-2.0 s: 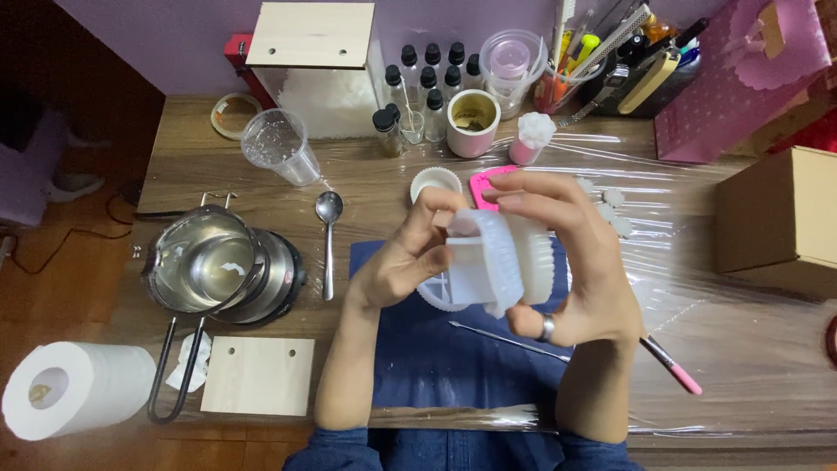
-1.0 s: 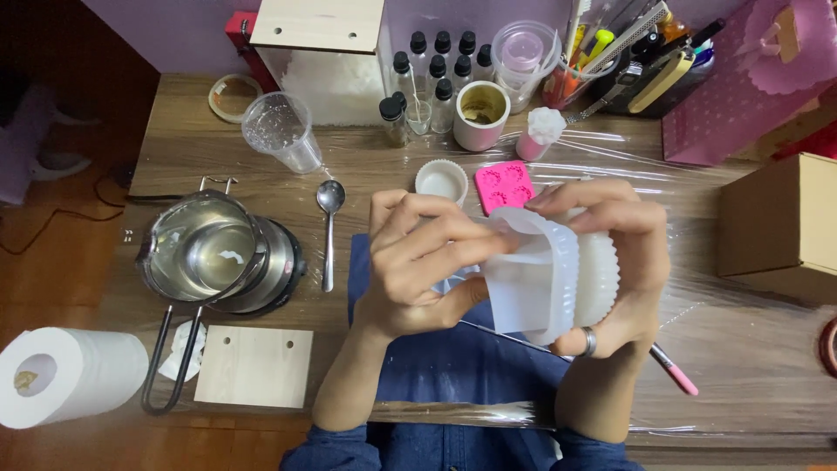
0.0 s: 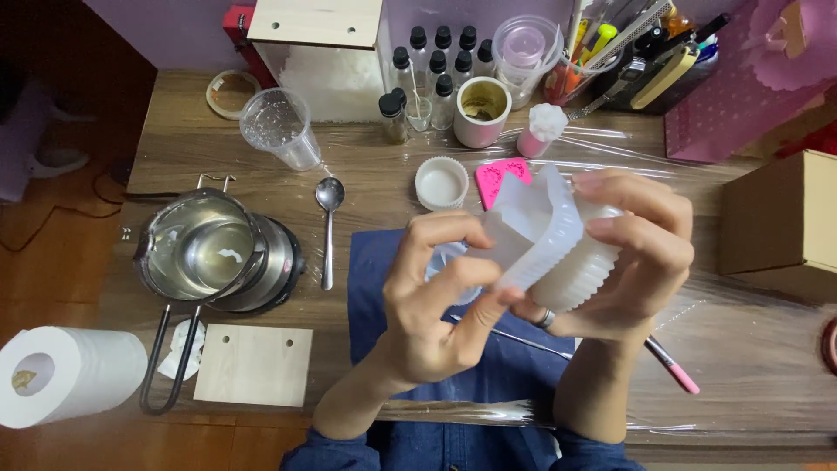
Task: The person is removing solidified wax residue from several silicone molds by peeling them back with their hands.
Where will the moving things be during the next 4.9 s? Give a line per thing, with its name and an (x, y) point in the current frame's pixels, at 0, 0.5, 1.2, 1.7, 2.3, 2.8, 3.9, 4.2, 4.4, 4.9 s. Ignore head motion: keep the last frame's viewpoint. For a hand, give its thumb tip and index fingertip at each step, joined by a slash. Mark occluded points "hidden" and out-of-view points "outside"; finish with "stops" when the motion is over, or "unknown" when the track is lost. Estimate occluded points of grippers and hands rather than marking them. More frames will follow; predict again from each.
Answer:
translucent silicone mold: (530, 233) (522, 235) (534, 273) (527, 276) (523, 266) (522, 254) (500, 214) (511, 258) (511, 288) (513, 309)
white fluted wax pedestal: (578, 268) (578, 261) (599, 285) (588, 278) (582, 273) (581, 265) (507, 267) (504, 308) (507, 339) (491, 380)
left hand: (512, 285)/(495, 282) (503, 282)/(483, 279) (484, 282)/(492, 251) (463, 264)/(508, 278) (466, 269)/(504, 274) (478, 249)/(500, 259) (441, 237)/(445, 204) (448, 266)/(447, 258) (451, 280)/(453, 273) (452, 277)/(452, 268)
right hand: (510, 304)/(605, 227) (513, 293)/(607, 226) (545, 356)/(607, 240) (548, 357)/(565, 221) (539, 330)/(580, 223) (522, 315)/(570, 206) (592, 305)/(542, 192) (579, 285)/(555, 271) (585, 298)/(554, 287) (591, 306)/(564, 300)

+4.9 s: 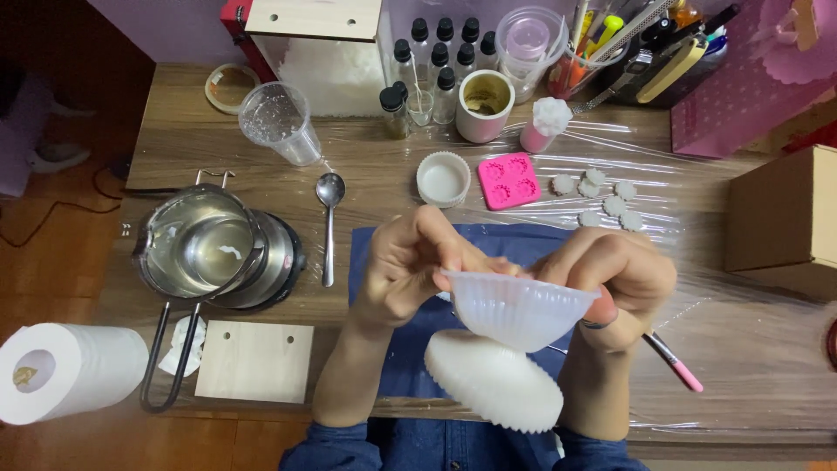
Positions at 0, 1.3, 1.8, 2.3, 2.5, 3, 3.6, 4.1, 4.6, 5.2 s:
translucent silicone mold: (517, 307) (464, 237) (513, 270) (525, 258) (509, 267) (490, 207) (480, 192) (476, 190) (436, 236) (450, 239)
white fluted wax pedestal: (494, 379) (461, 292) (495, 330) (516, 320) (496, 330) (481, 270) (481, 251) (482, 248) (442, 275) (446, 276)
left hand: (455, 274)/(454, 266) (397, 208)/(405, 210) (432, 225)/(448, 223) (442, 220)/(465, 226) (423, 218)/(452, 221) (445, 170)/(452, 175) (462, 161)/(460, 164) (459, 159)/(459, 166) (415, 195)/(418, 204) (425, 202)/(429, 213)
right hand: (597, 304)/(568, 298) (511, 275)/(508, 242) (583, 263)/(553, 260) (625, 259)/(576, 262) (597, 261)/(562, 264) (555, 181)/(523, 200) (527, 142)/(502, 176) (512, 139)/(494, 177) (459, 200)/(452, 223) (448, 262)/(458, 234)

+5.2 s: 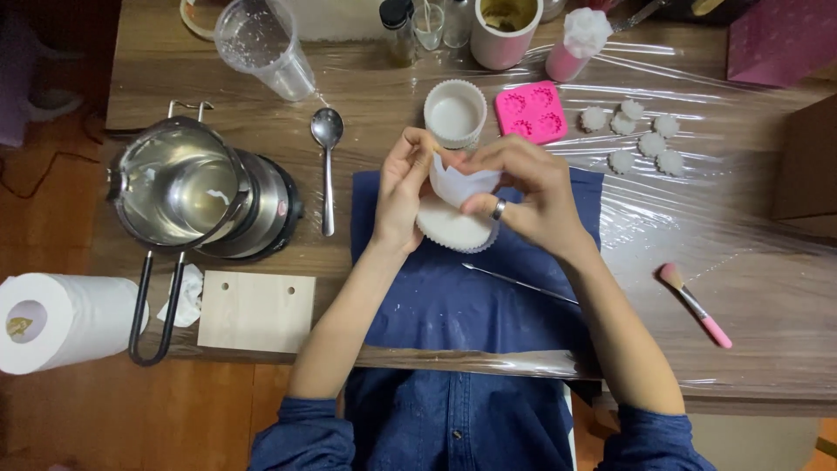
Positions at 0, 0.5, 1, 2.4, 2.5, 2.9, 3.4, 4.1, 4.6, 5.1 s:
translucent silicone mold: (460, 181) (469, 160) (466, 168) (464, 166) (463, 167) (462, 168) (461, 165) (451, 173) (464, 192) (434, 156)
white fluted wax pedestal: (455, 222) (473, 207) (474, 219) (467, 228) (465, 228) (464, 230) (463, 226) (446, 219) (468, 228) (444, 209)
left hand: (432, 137)/(437, 150) (434, 199)/(466, 138) (436, 186)/(449, 183) (425, 154)/(436, 176) (424, 153)/(434, 177) (427, 153)/(437, 179) (423, 149)/(436, 176) (427, 145)/(437, 183) (444, 177)/(453, 202) (413, 154)/(427, 171)
right hand: (457, 206)/(470, 174) (498, 146)/(496, 160) (491, 154)/(490, 170) (501, 135)/(492, 159) (497, 135)/(487, 158) (492, 129)/(481, 155) (501, 129)/(481, 149) (457, 145)/(455, 154) (474, 160)/(455, 164) (450, 199)/(449, 168)

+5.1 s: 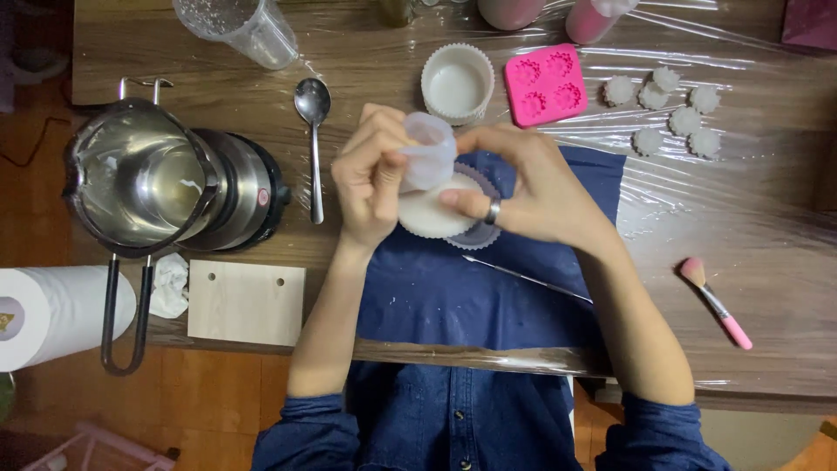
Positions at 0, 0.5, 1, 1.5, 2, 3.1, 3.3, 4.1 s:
translucent silicone mold: (425, 150) (436, 160) (424, 156) (428, 156) (442, 167) (438, 197) (439, 199) (443, 212)
white fluted wax pedestal: (438, 209) (449, 214) (443, 216) (445, 215) (489, 201) (498, 196) (499, 194) (509, 207)
left hand: (398, 153)/(418, 166) (415, 185)/(431, 181) (400, 181)/(416, 180) (407, 185)/(416, 184) (432, 196)/(440, 198) (449, 230)/(430, 192) (449, 219)/(431, 211) (441, 230)/(434, 238)
right hand: (444, 200)/(444, 159) (429, 208)/(431, 187) (422, 208)/(415, 187) (423, 206)/(410, 177) (452, 204)/(443, 168) (448, 216)/(443, 180) (443, 202)/(448, 186) (451, 230)/(455, 197)

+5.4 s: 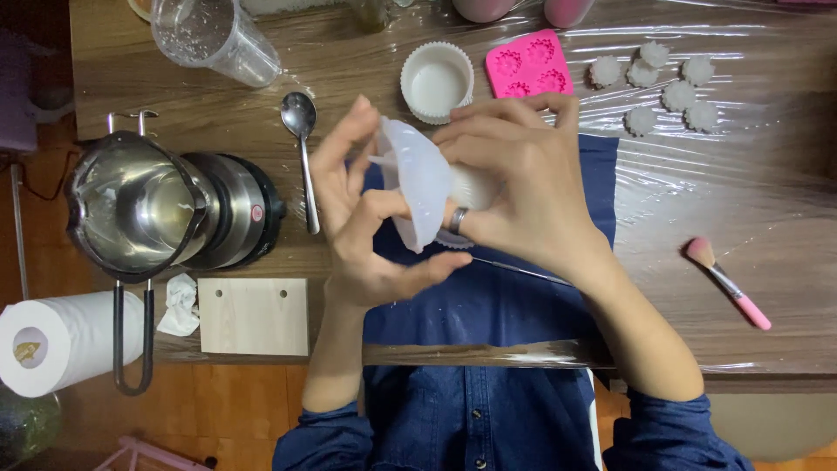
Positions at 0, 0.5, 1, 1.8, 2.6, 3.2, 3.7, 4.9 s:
translucent silicone mold: (413, 183) (406, 193) (390, 204) (383, 213) (343, 179) (366, 193) (405, 173) (422, 208)
white fluted wax pedestal: (471, 190) (450, 211) (449, 220) (446, 223) (405, 197) (423, 210) (463, 183) (436, 263)
left hand: (462, 251)/(430, 211) (441, 232)/(403, 210) (387, 231)/(381, 227) (375, 234)/(378, 227) (303, 181)/(325, 163) (337, 205)/(371, 172) (370, 221)/(342, 166) (372, 246)/(373, 221)
right hand: (425, 199)/(436, 175) (429, 206)/(444, 175) (403, 216)/(421, 181) (401, 218)/(412, 185) (370, 256)/(394, 137) (382, 251)/(414, 172) (425, 228)/(453, 134) (475, 232)/(446, 170)

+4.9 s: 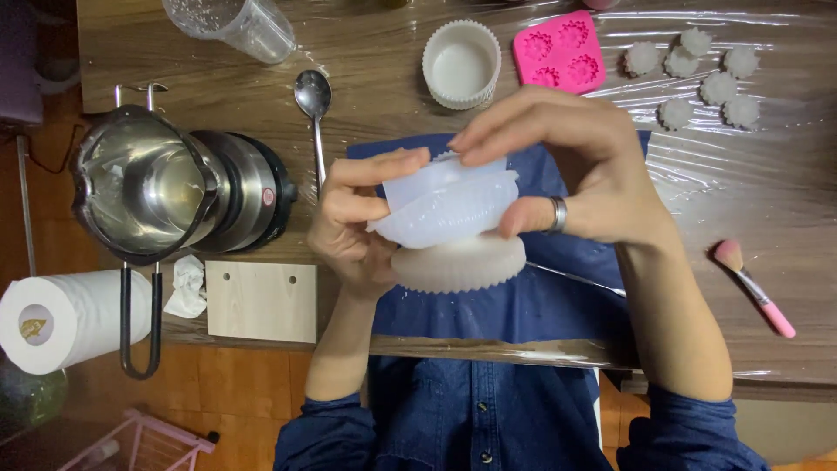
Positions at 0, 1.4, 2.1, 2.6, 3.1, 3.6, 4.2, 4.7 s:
translucent silicone mold: (445, 204) (454, 206) (445, 256) (463, 222) (487, 198) (498, 228) (533, 180) (527, 193)
white fluted wax pedestal: (458, 263) (476, 278) (452, 352) (463, 305) (486, 257) (499, 286) (512, 244) (518, 274)
left hand: (391, 244)/(391, 215) (377, 234)/(403, 225) (381, 224)/(408, 232) (435, 160)/(440, 189) (492, 135)/(503, 173) (531, 192)/(543, 192) (474, 194)/(491, 123) (569, 239)/(532, 235)
right hand: (501, 233)/(472, 164) (530, 179)/(527, 163) (496, 213)/(484, 224) (476, 192)/(470, 197) (485, 194)/(500, 175) (524, 192)/(495, 188) (548, 177)/(552, 158) (573, 165)/(560, 107)

